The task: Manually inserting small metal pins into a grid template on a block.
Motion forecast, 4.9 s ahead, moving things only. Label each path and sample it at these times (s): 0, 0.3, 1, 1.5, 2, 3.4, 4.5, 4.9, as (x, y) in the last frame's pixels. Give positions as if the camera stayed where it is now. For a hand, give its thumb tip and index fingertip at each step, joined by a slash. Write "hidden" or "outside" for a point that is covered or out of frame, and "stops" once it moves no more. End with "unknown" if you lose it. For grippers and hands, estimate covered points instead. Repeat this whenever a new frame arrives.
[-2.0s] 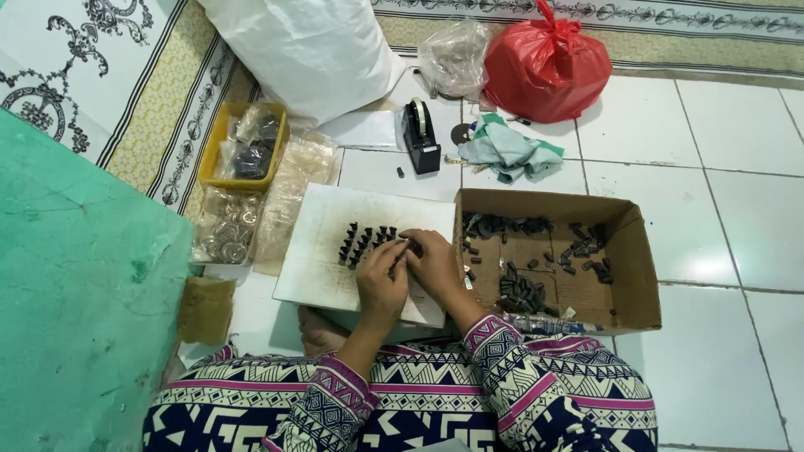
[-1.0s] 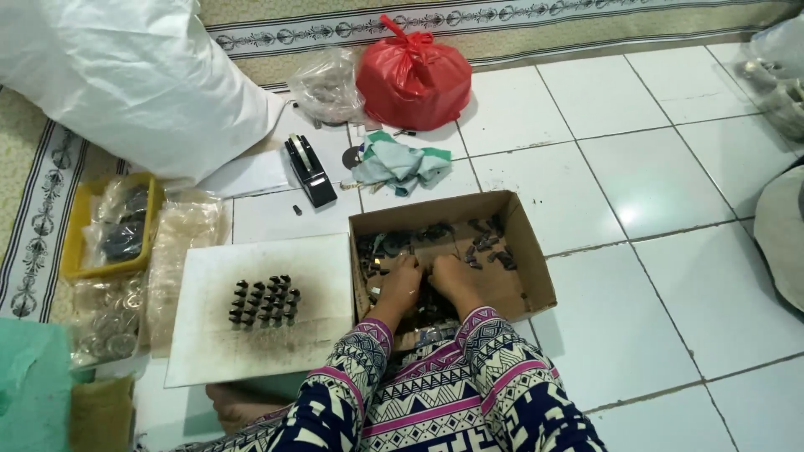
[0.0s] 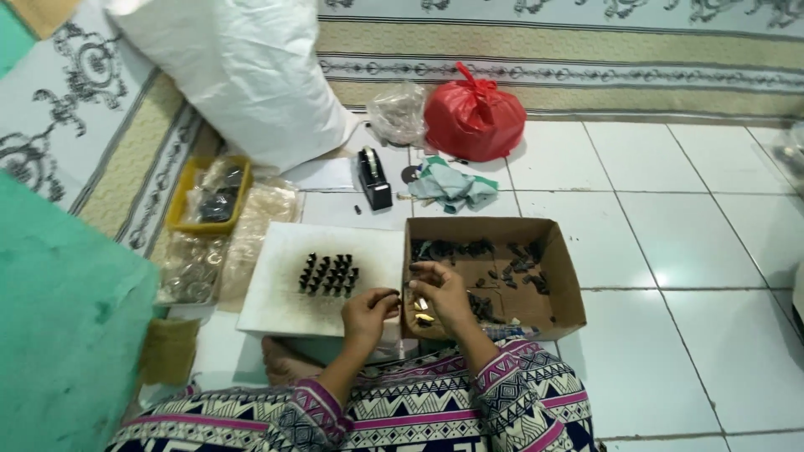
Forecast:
small black metal piece: (413, 285) (379, 303) (371, 317) (372, 321) (374, 323) hidden hidden hidden
small black metal piece: (396, 299) (369, 316) (367, 324) (368, 327) (369, 325) hidden hidden hidden
small black metal piece: hidden hidden hidden hidden hidden hidden (492, 262) (421, 275)
left hand: (392, 298)/(394, 293) (369, 320)/(367, 310) (363, 328)/(362, 319) (364, 331)/(365, 323) (367, 330)/(369, 323) (384, 262)/(390, 253) (485, 271)/(481, 264) (417, 286)/(417, 279)
right hand: (407, 287)/(412, 267) (380, 306)/(383, 285) (369, 325)/(369, 306) (373, 328)/(373, 304) (374, 328)/(376, 308) (413, 259)/(412, 246) (494, 259)/(496, 254) (420, 278)/(422, 272)

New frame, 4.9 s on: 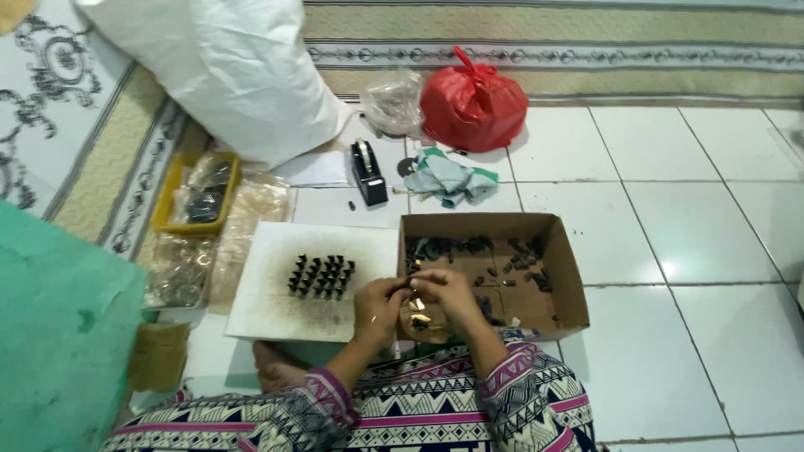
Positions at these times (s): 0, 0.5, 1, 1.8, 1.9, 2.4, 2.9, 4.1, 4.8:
small black metal piece: (412, 281) (345, 325) (352, 315) (351, 323) (353, 324) (349, 312) (367, 269) (357, 261) (357, 261)
small black metal piece: (404, 285) (331, 330) (335, 323) (340, 326) (341, 327) hidden hidden hidden hidden
left hand: (408, 293)/(408, 286) (328, 341)/(328, 327) (329, 331)/(330, 323) (334, 334)/(336, 324) (337, 335)/(339, 325) (337, 320)/(336, 314) (365, 306)/(361, 293) (436, 301)/(434, 283) (469, 278)/(467, 274)
right hand: (411, 284)/(414, 277) (343, 330)/(340, 329) (348, 318)/(348, 313) (347, 329)/(349, 320) (348, 329)/(351, 319) (340, 318)/(345, 310) (365, 272)/(365, 265) (493, 278)/(495, 264) (494, 272)/(498, 277)

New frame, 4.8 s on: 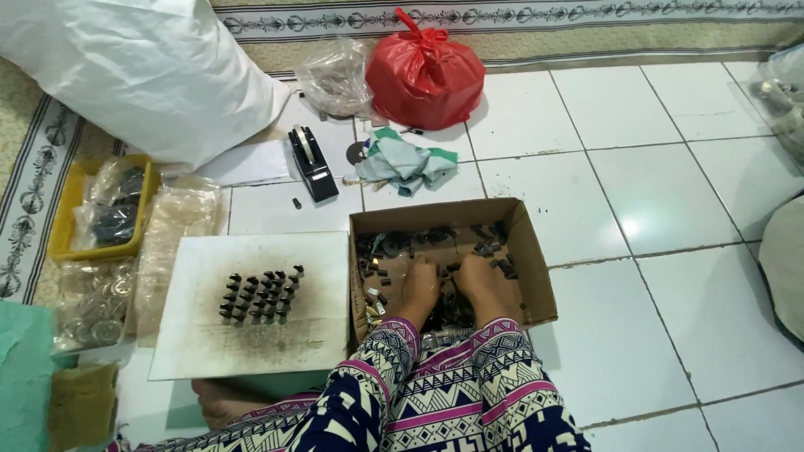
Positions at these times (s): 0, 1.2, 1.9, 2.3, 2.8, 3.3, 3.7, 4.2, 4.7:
small black metal piece: hidden (310, 347) (299, 361) (299, 345) (294, 328) (298, 325) hidden hidden hidden
left hand: (434, 277)/(432, 272) (301, 371)/(302, 354) (298, 365)/(297, 353) (290, 359)/(291, 345) (292, 354)/(288, 342) (295, 358)/(291, 346) (349, 346)/(350, 338) (423, 297)/(425, 293) (426, 298)/(422, 290)
right hand: (460, 269)/(465, 273) (317, 350)/(317, 345) (303, 363)/(301, 359) (306, 356)/(306, 341) (298, 333)/(295, 326) (303, 334)/(301, 324) (413, 310)/(408, 296) (450, 287)/(448, 282) (441, 286)/(441, 282)

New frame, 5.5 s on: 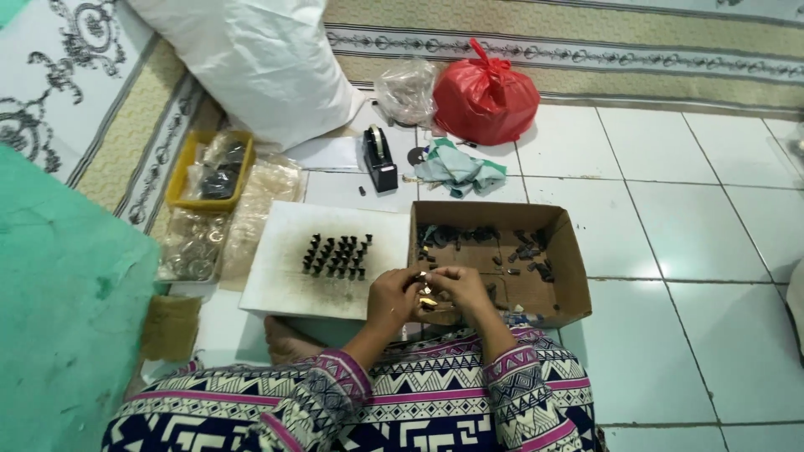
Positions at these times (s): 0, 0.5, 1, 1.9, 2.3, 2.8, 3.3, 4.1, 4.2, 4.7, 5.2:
small black metal piece: (425, 275) (380, 296) (376, 298) (375, 286) (379, 275) (367, 269) hidden hidden hidden hidden hidden
small black metal piece: hidden hidden hidden hidden hidden hidden hidden hidden hidden (444, 263) (384, 307)
left hand: (419, 288)/(418, 275) (371, 308)/(370, 301) (372, 308)/(369, 299) (368, 293)/(368, 285) (372, 295)/(369, 288) (373, 297)/(370, 289) (388, 298)/(387, 288) (456, 277)/(464, 261) (454, 275)/(462, 263) (436, 271)/(439, 263) (378, 312)/(377, 307)
right hand: (426, 280)/(429, 278) (381, 298)/(383, 294) (378, 297)/(380, 294) (378, 297)/(381, 287) (379, 281)/(383, 273) (371, 270)/(371, 265) (408, 269)/(405, 260) (475, 269)/(474, 275) (475, 269)/(475, 276) (449, 267)/(453, 261) (386, 307)/(390, 305)

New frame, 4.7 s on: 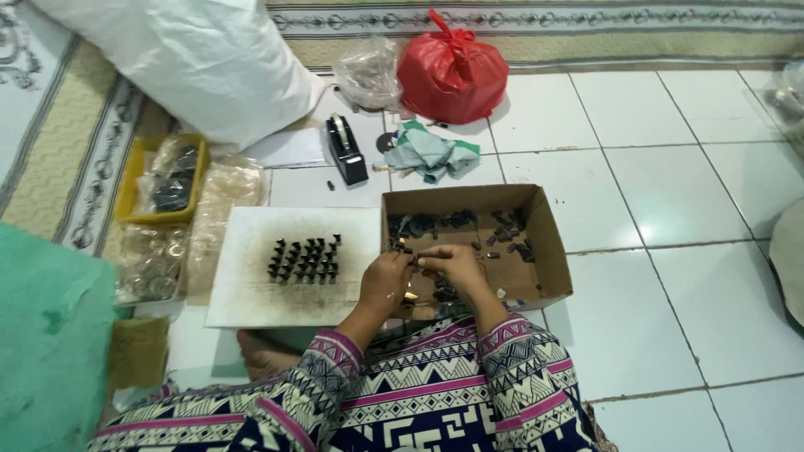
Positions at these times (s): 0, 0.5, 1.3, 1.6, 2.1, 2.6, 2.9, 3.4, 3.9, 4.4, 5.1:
small black metal piece: (416, 260) (356, 313) (348, 310) (347, 312) (345, 307) (352, 278) (342, 267) (341, 262) hidden hidden hidden
left hand: (408, 269)/(411, 260) (349, 320)/(348, 314) (346, 318)/(345, 310) (344, 321)/(343, 312) (346, 318)/(343, 308) (357, 302)/(348, 285) (355, 300)/(352, 279) (355, 298)/(353, 280) (413, 290)/(411, 276) (437, 271)/(436, 269) (411, 288)/(410, 278)
right hand: (421, 264)/(426, 257) (358, 313)/(363, 310) (356, 308)/(355, 303) (355, 311)/(353, 308) (353, 310)/(350, 306) (361, 281)/(362, 273) (348, 270)/(349, 264) (345, 271)/(342, 260) (465, 247)/(463, 235) (450, 272)/(456, 271) (420, 280)/(422, 281)

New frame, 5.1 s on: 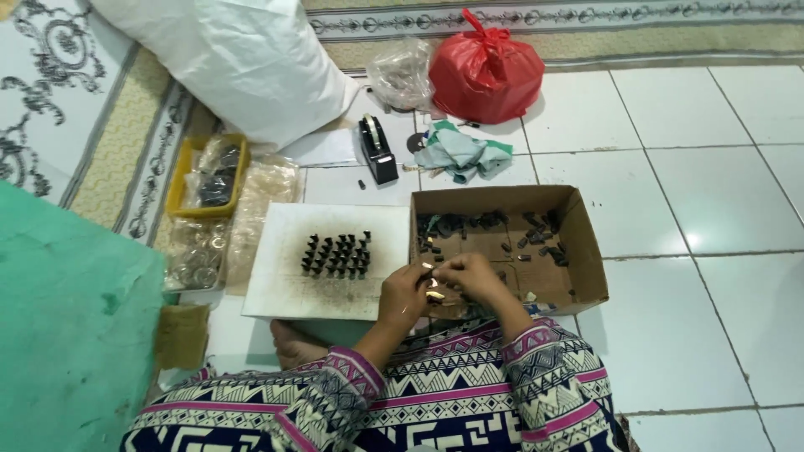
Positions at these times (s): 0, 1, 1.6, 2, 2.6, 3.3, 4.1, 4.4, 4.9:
small black metal piece: (430, 272) (371, 311) (368, 307) (374, 281) (365, 251) hidden hidden hidden hidden
left hand: (429, 284)/(428, 274) (368, 321)/(367, 312) (363, 318)/(365, 305) (364, 303)/(367, 290) (369, 296)/(374, 283) (403, 300)/(399, 280) (477, 255)/(476, 259) (475, 244)/(473, 256) (488, 270)/(478, 265)
right hand: (439, 277)/(440, 278) (375, 311)/(375, 308) (378, 312)/(375, 306) (381, 284)/(381, 277) (370, 255)/(370, 247) (447, 255)/(447, 243) (509, 247)/(513, 247) (487, 254)/(491, 249) (513, 253)/(514, 256)

